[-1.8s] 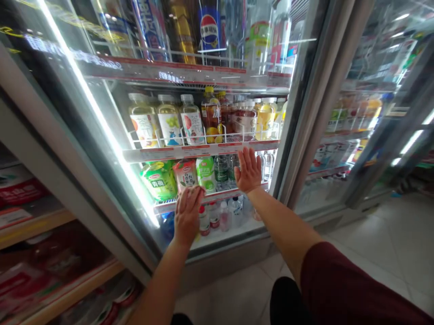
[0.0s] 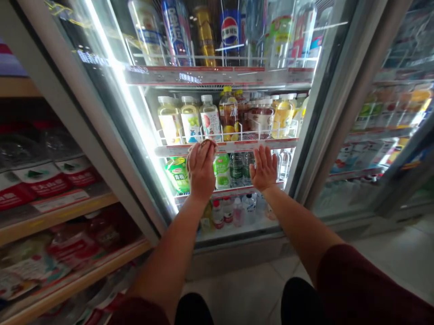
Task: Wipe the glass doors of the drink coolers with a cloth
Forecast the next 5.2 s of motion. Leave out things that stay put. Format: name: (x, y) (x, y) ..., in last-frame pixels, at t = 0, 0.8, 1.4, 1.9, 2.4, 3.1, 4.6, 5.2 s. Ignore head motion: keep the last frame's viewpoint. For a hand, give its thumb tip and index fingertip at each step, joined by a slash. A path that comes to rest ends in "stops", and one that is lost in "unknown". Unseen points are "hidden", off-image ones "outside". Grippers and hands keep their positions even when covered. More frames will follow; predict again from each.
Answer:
small brown and white cloth: (207, 147) (229, 178) (216, 169) (236, 159) (243, 151) (273, 137) (294, 148) (292, 137)
left hand: (212, 165)/(216, 149) (226, 185)/(238, 175) (220, 186)/(215, 166) (203, 158)/(193, 138) stops
right hand: (251, 165)/(253, 149) (251, 165)/(252, 150) (226, 184)/(214, 172) (235, 171)/(225, 168) (246, 163)/(233, 155) (258, 155)/(266, 135) (280, 159)/(288, 143) (279, 152)/(284, 135)

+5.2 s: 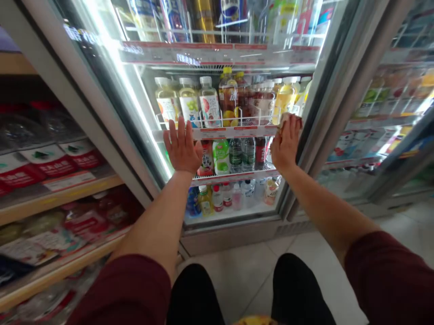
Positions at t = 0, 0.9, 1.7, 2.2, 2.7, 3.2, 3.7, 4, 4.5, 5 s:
small brown and white cloth: (290, 123) (248, 145) (223, 156) (217, 155) (220, 156) (219, 155) (219, 157) (219, 141) (213, 145) (230, 131)
right hand: (276, 138)/(283, 121) (252, 157)/(241, 146) (231, 163)/(216, 154) (224, 161)/(208, 156) (228, 164)/(210, 157) (227, 163)/(210, 158) (227, 167)/(211, 163) (227, 156)/(210, 145) (222, 156)/(206, 149) (234, 147)/(218, 135)

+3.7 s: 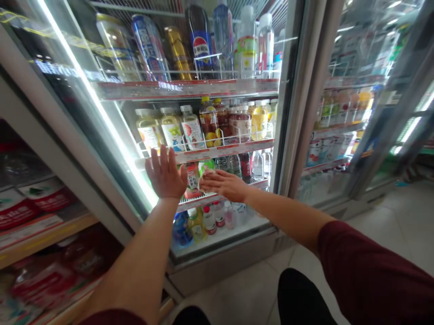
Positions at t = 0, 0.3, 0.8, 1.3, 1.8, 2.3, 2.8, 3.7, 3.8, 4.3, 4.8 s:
small brown and white cloth: (207, 178) (205, 162) (199, 167) (214, 152) (196, 154) (187, 158) (195, 166) (186, 159) (196, 135) (206, 137) (196, 122)
left hand: (184, 166)/(171, 149) (185, 166)/(171, 149) (185, 166)/(172, 148) (182, 171)/(170, 153) (171, 184)/(163, 168) (170, 185)/(163, 168) (171, 185)/(163, 168) (171, 185)/(163, 168) (171, 185)/(163, 168) (171, 184)/(163, 168) (166, 190)/(161, 173)
right hand: (216, 186)/(199, 185) (214, 175)/(196, 167) (209, 176)/(192, 171) (220, 166)/(203, 157) (201, 171)/(184, 161) (198, 170)/(179, 163) (206, 175)/(185, 171) (197, 167)/(175, 163) (202, 156)/(181, 145) (211, 156)/(191, 144) (206, 141)/(184, 123)

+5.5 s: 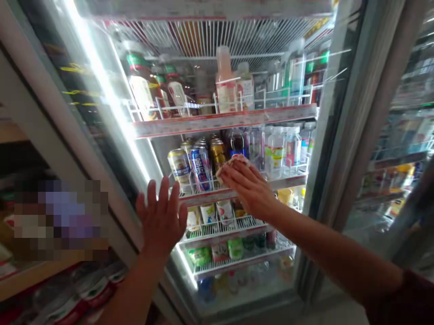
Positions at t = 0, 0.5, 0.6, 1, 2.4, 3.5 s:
small brown and white cloth: (234, 169) (251, 116) (260, 100) (258, 96) (239, 26) (246, 29)
left hand: (184, 205)/(178, 185) (187, 200)/(177, 180) (186, 200)/(175, 180) (184, 200)/(175, 180) (95, 68)/outside (100, 31)/outside
right hand: (242, 180)/(229, 166) (248, 141)/(235, 115) (252, 132)/(244, 101) (250, 131)/(240, 100) (228, 52)/(224, 7) (227, 59)/(232, 22)

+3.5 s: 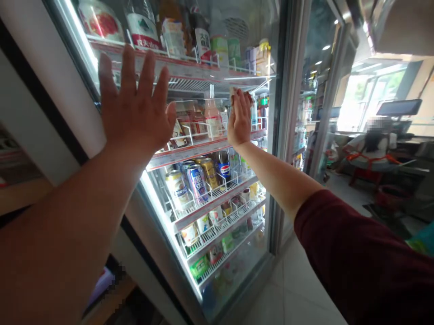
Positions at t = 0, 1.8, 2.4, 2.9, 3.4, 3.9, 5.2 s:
small brown and white cloth: (240, 97) (235, 81) (233, 86) (225, 108) (233, 114) (275, 93) (245, 99)
right hand: (229, 110)/(230, 90) (238, 98)/(220, 84) (239, 100)/(220, 88) (238, 120)/(215, 120) (240, 124)/(227, 111) (269, 99)/(268, 86) (244, 114)/(232, 97)

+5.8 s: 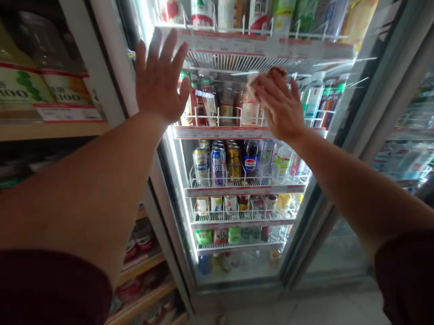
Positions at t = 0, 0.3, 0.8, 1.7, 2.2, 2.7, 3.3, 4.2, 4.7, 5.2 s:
small brown and white cloth: (269, 83) (272, 81) (272, 84) (246, 114) (239, 54) (259, 115) (312, 87) (309, 96) (286, 107) (316, 100)
left hand: (190, 84)/(184, 47) (188, 80)/(183, 48) (192, 85)/(184, 47) (209, 151)/(205, 127) (203, 150)/(195, 124) stops
right hand: (267, 99)/(257, 79) (269, 99)/(260, 78) (270, 102)/(257, 85) (253, 119)/(238, 103) (247, 76)/(228, 55) (258, 135)/(241, 118) (285, 111)/(278, 88) (293, 117)/(291, 97) (282, 124)/(274, 105) (302, 118)/(300, 96)

